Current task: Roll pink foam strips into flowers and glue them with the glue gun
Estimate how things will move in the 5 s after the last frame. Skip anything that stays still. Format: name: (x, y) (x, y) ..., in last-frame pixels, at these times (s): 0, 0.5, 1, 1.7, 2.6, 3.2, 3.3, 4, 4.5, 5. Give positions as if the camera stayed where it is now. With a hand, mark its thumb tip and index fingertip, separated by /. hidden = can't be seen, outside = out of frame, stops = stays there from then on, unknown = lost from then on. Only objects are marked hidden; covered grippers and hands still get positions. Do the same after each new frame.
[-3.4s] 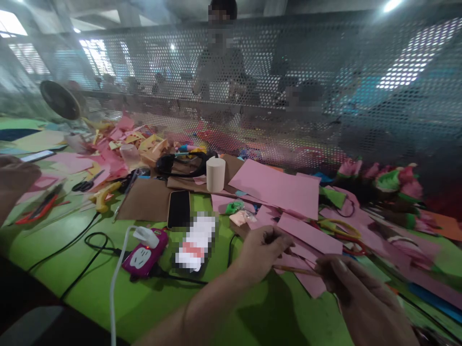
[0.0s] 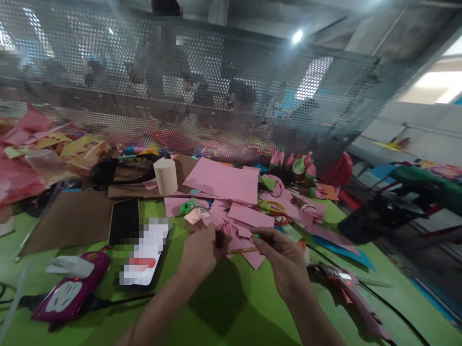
pink striped rolled foam flower: (225, 232) (228, 232) (245, 234) (257, 247) stops
thin wooden stick: (242, 251) (242, 252) (258, 251) hidden hidden (269, 252) (269, 252) (269, 251) hidden hidden
left hand: (227, 242)/(217, 241) (225, 249)/(218, 242) (240, 257)/(240, 236) (260, 261)/(253, 237) (260, 260)/(250, 235) (256, 262)/(253, 238) (253, 261)/(252, 237) (254, 260)/(251, 235) (264, 263)/(260, 239) (265, 263)/(259, 239)
right hand: (254, 239)/(252, 231) (257, 235)/(257, 226) (275, 228)/(274, 220) (277, 229)/(273, 222) (273, 229)/(267, 223) (277, 229)/(273, 228) (278, 228)/(274, 229) (273, 227)/(271, 226) stops

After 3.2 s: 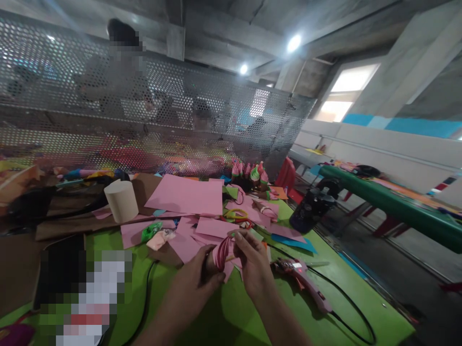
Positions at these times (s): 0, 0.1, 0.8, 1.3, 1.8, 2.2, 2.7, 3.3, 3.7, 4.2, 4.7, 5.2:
pink striped rolled foam flower: (219, 255) (220, 253) (219, 254) (221, 255) (221, 254) (220, 256) (221, 249) (222, 252) (220, 252) (221, 255) (218, 251) (197, 248)
thin wooden stick: (231, 259) (231, 258) (230, 257) hidden hidden hidden hidden hidden hidden hidden hidden (212, 263)
left hand: (220, 272)/(217, 247) (218, 272)/(217, 247) (219, 270)/(216, 245) (226, 271)/(224, 246) (226, 270)/(223, 247) (227, 273)/(224, 253) (222, 264)/(225, 253) (222, 262)/(225, 266) (223, 266)/(227, 256) (227, 270)/(226, 253) (220, 262)/(222, 254) (192, 250)/(189, 252)
right hand: (235, 234)/(233, 234) (236, 233)/(233, 235) (232, 233)/(231, 232) (235, 234)/(232, 230) (233, 235)/(233, 230) (232, 235)/(232, 231) (231, 233)/(232, 225) (231, 232)/(231, 226) (233, 235)/(232, 228) (232, 235)/(233, 231) (229, 235)/(228, 226) (220, 239)/(214, 234)

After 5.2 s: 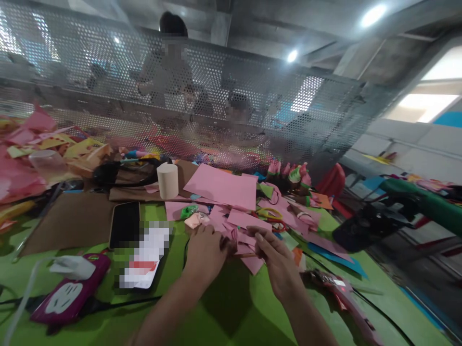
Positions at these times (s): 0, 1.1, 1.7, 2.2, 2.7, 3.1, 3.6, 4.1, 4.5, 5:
small plastic packet of peach clay: (196, 220) (232, 233) (240, 242) (241, 244) (241, 245) (237, 241) (238, 239) (236, 239) stops
left hand: (225, 239)/(222, 239) (229, 232)/(234, 234) (236, 241)/(243, 243) (234, 245)/(241, 247) (232, 244)/(238, 247) (246, 248)/(236, 227) (241, 243)/(239, 242) (237, 242)/(233, 248) stops
right hand: (257, 234)/(250, 228) (247, 243)/(245, 235) (248, 245)/(250, 245) (246, 246)/(247, 244) (245, 247)/(246, 244) (253, 247)/(251, 246) (252, 249)/(253, 241) (249, 247)/(246, 243) (251, 245)/(247, 246) (251, 247)/(249, 249)

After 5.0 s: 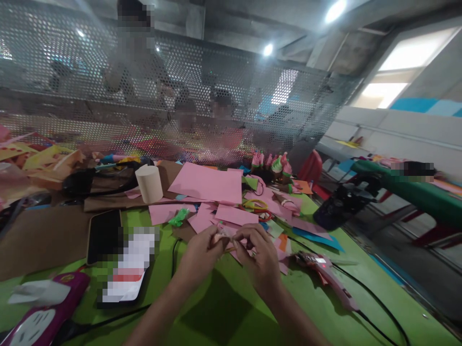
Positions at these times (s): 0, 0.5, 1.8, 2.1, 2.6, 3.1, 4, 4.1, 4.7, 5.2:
small plastic packet of peach clay: (222, 236) (222, 237) (221, 244) (228, 244) (231, 244) (225, 241) (223, 240) (224, 240) (227, 241) (228, 237)
left hand: (224, 238)/(217, 246) (224, 241)/(220, 246) (220, 235)/(226, 235) (222, 227)/(232, 239) (230, 235)/(236, 240) (231, 240)/(230, 243) (227, 240)/(224, 246) (227, 238)/(225, 246) (231, 237)/(226, 239) (232, 242)/(234, 231)
right hand: (238, 240)/(235, 243) (233, 238)/(232, 233) (232, 239)/(232, 236) (240, 236)/(240, 233) (241, 236)/(238, 233) (235, 241)/(233, 234) (229, 246)/(228, 241) (231, 246)/(228, 243) (238, 247)/(233, 244) (234, 238)/(233, 232)

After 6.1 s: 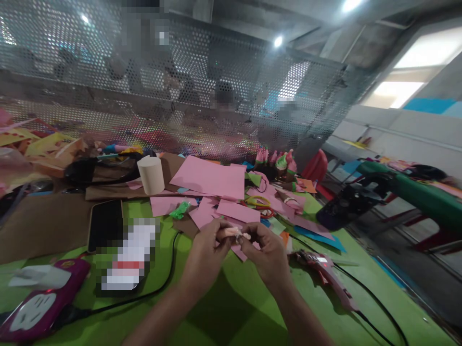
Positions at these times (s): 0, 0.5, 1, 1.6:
left hand: (229, 238)/(233, 230) (227, 235)/(229, 228) (227, 230)/(228, 225) (212, 217)/(216, 206)
right hand: (241, 237)/(241, 234) (234, 237)/(238, 235) (243, 233)/(249, 226) (232, 231)/(232, 223)

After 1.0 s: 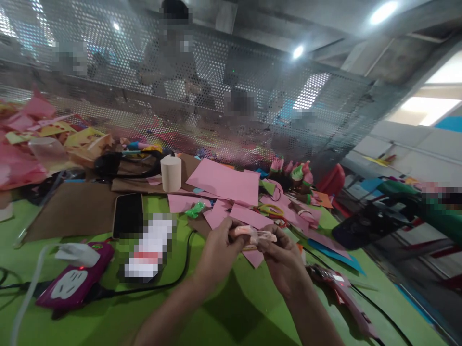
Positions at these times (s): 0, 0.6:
left hand: (244, 235)/(245, 230) (229, 220)/(232, 210)
right hand: (261, 240)/(266, 234) (249, 236)/(248, 229)

